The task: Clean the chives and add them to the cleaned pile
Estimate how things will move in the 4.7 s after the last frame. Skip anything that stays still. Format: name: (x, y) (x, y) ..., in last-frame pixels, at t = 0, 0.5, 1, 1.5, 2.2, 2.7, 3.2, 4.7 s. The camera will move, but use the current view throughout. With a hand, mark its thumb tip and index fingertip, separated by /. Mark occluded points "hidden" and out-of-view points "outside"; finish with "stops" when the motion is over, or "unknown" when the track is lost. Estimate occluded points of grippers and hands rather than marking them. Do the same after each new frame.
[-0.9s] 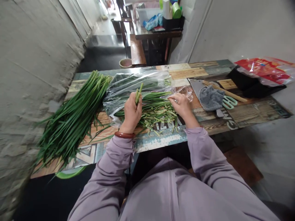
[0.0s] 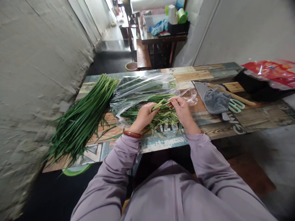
left hand: (160, 107)/(159, 112) (160, 108)/(158, 113) (161, 108)/(156, 112) (157, 106)/(156, 109) (155, 112)/(158, 111) (156, 112)/(159, 110) (156, 105)/(155, 111) (158, 113)/(160, 112)
right hand: (171, 99)/(168, 102) (162, 106)/(166, 97) (166, 107)/(164, 98) (180, 97)/(177, 96) (163, 107)/(162, 108) (170, 100)/(169, 103) (163, 108)/(162, 107) (173, 100)/(167, 103)

